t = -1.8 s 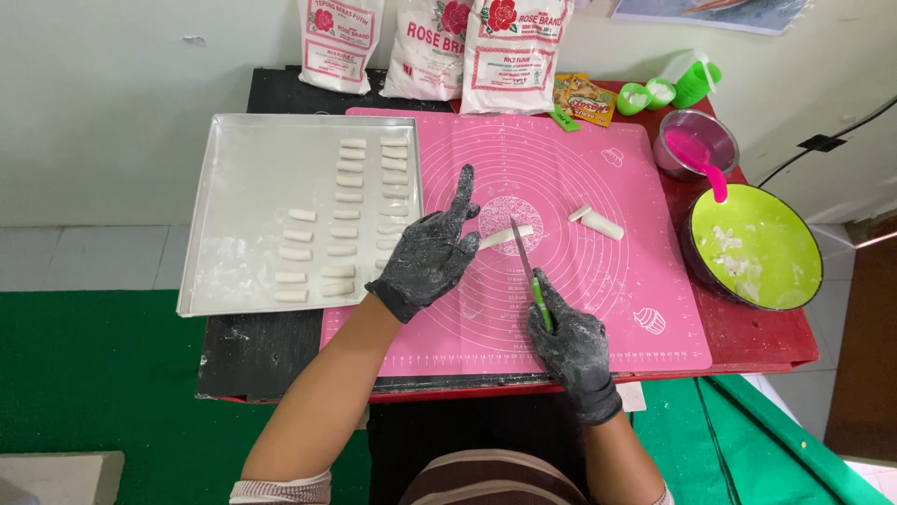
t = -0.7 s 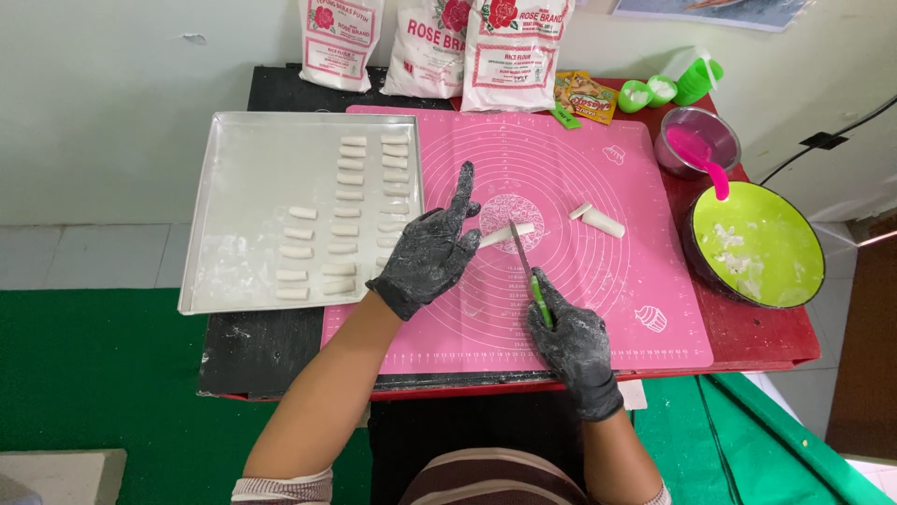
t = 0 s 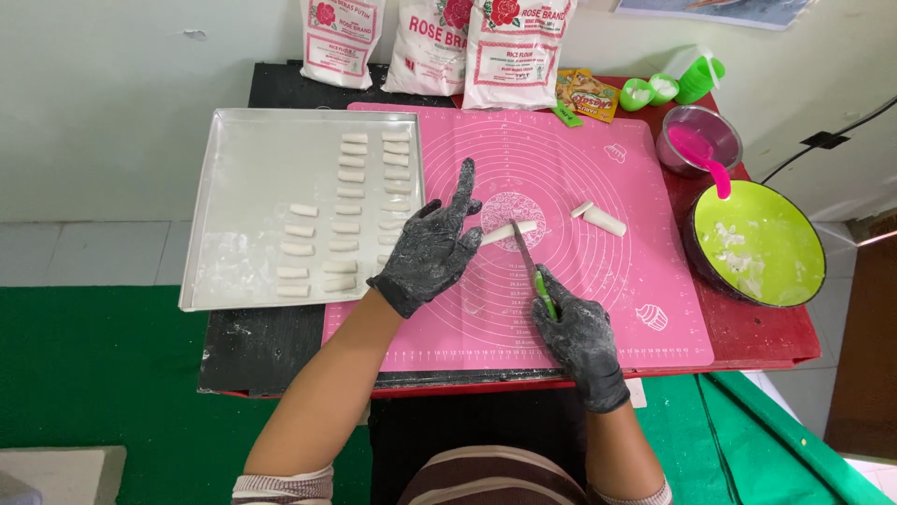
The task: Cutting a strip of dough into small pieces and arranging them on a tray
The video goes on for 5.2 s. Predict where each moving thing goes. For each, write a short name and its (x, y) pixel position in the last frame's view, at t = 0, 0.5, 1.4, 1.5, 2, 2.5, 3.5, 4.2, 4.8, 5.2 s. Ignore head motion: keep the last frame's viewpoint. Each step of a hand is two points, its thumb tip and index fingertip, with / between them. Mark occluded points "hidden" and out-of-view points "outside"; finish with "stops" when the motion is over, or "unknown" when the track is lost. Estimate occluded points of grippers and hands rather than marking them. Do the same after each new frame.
green-handled knife: (534, 272) (536, 270) (530, 272) (528, 272) (512, 280) stops
left hand: (486, 232)/(480, 188) (487, 231)/(480, 188) (485, 233)/(478, 185) (487, 230)/(477, 181) (484, 223)/(471, 175) (483, 224)/(471, 174) (478, 222)/(467, 176) stops
right hand: (535, 303)/(539, 273) (531, 302)/(540, 271) (529, 306)/(536, 273) (530, 307)/(535, 273) (511, 316)/(518, 283) stops

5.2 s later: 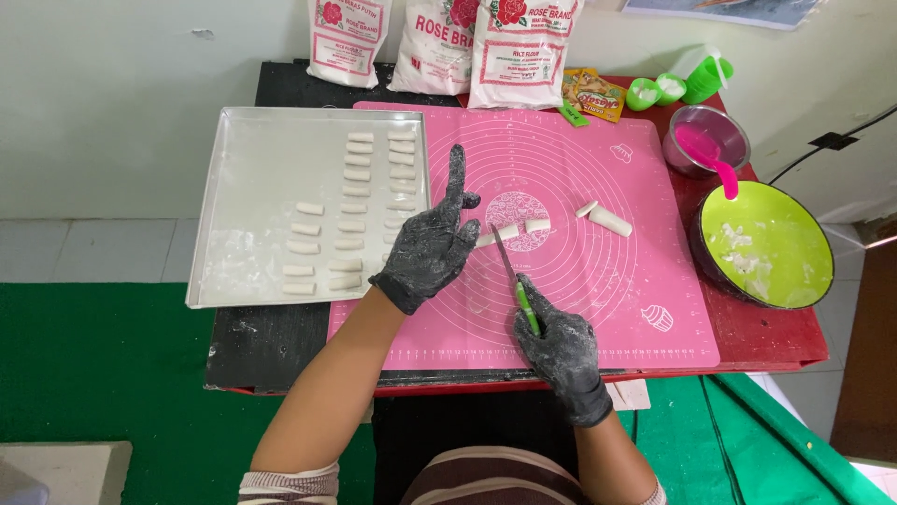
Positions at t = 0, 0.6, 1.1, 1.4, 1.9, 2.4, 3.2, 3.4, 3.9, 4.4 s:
green-handled knife: (516, 281) (517, 281) (517, 282) (516, 282) (512, 279) (519, 290) (625, 287) (662, 282) (626, 277) (604, 288)
thin white dough scrap: (486, 240) (486, 240) (486, 240) (486, 240) (486, 240) (486, 247) (598, 239) (648, 232) (625, 240) (626, 239)
left hand: (479, 225)/(470, 177) (477, 222)/(471, 180) (478, 223)/(471, 180) (478, 223)/(470, 180) (474, 220)/(454, 155) (485, 224)/(472, 162) stops
right hand: (514, 318)/(520, 285) (516, 317)/(521, 285) (516, 317)/(521, 285) (517, 316)/(522, 284) (518, 315)/(520, 283) (523, 327)/(527, 295) (621, 319)/(637, 288) (652, 309)/(677, 280) (617, 309)/(635, 277) (561, 261)/(558, 229)

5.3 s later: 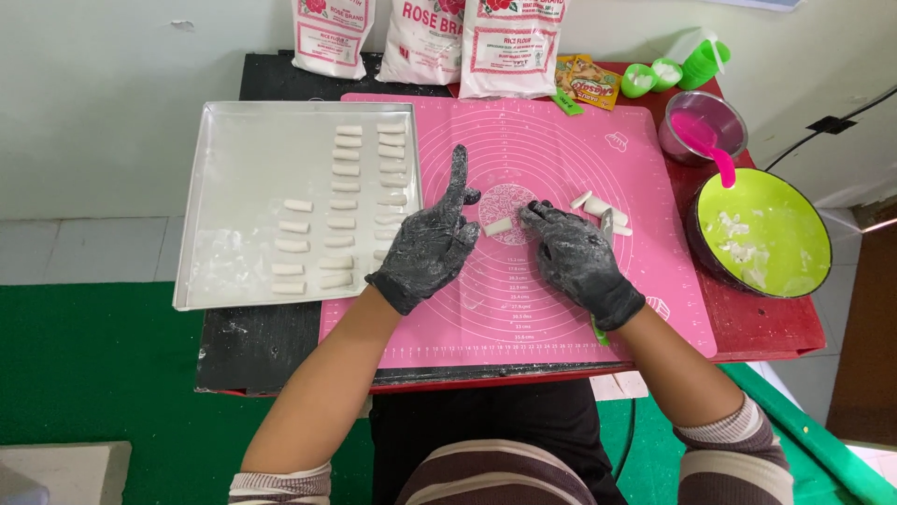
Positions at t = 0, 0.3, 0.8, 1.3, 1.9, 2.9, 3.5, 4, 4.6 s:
left hand: (476, 221)/(459, 154) (477, 222)/(461, 153) (476, 219)/(462, 152) (473, 221)/(459, 152) (477, 223)/(462, 155) (478, 220)/(476, 170) stops

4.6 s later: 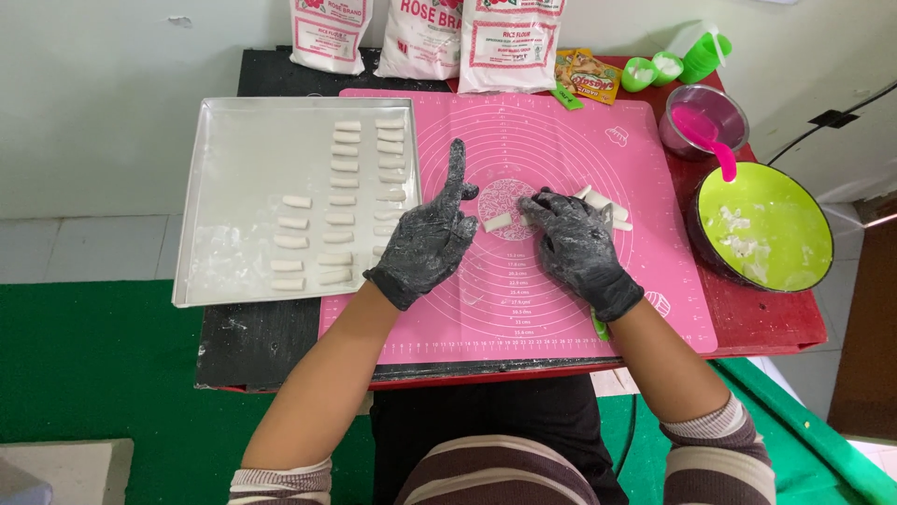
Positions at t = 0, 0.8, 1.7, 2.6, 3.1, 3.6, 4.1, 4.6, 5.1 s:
short white dough piece: (531, 219) (535, 231) (544, 249) (543, 252) (545, 252) (543, 251) (546, 255) stops
left hand: (475, 213)/(476, 166) (474, 213)/(476, 167) (474, 217)/(455, 148) stops
right hand: (549, 245)/(523, 207) (553, 265)/(529, 227) (564, 283)/(535, 244) (547, 272)/(537, 231) (546, 277)/(545, 232) (540, 280)/(541, 234) (540, 282)/(537, 248) (564, 291)/(533, 251) (572, 285)/(542, 243)

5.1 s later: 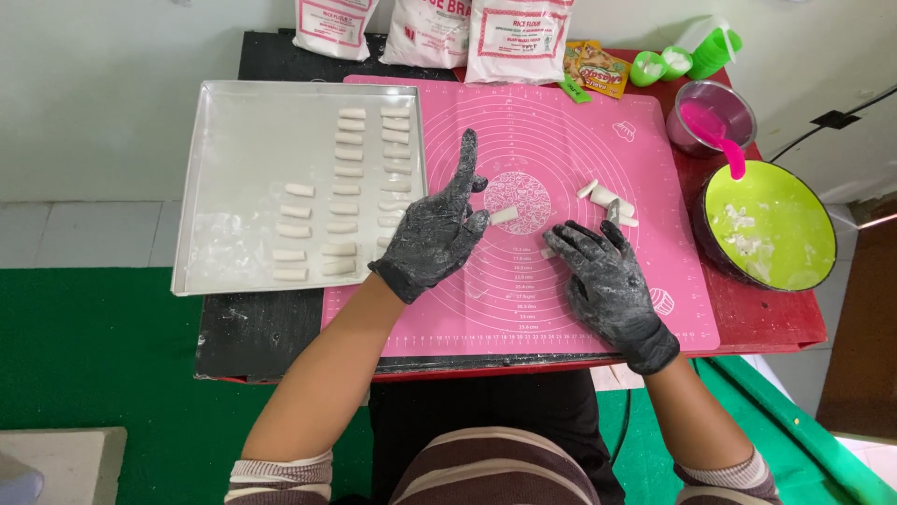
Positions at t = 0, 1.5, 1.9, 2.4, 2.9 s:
short white dough piece: (551, 252) (560, 223) (362, 159) (307, 168) (304, 172)
left hand: (486, 211)/(469, 140) outside (60, 161)/(27, 116) (70, 155)/(2, 116) (81, 159)/(12, 128)
right hand: (575, 280)/(547, 237) (564, 230)/(554, 212) (351, 140)/(353, 129) (295, 167)/(299, 161) (296, 171)/(302, 166)

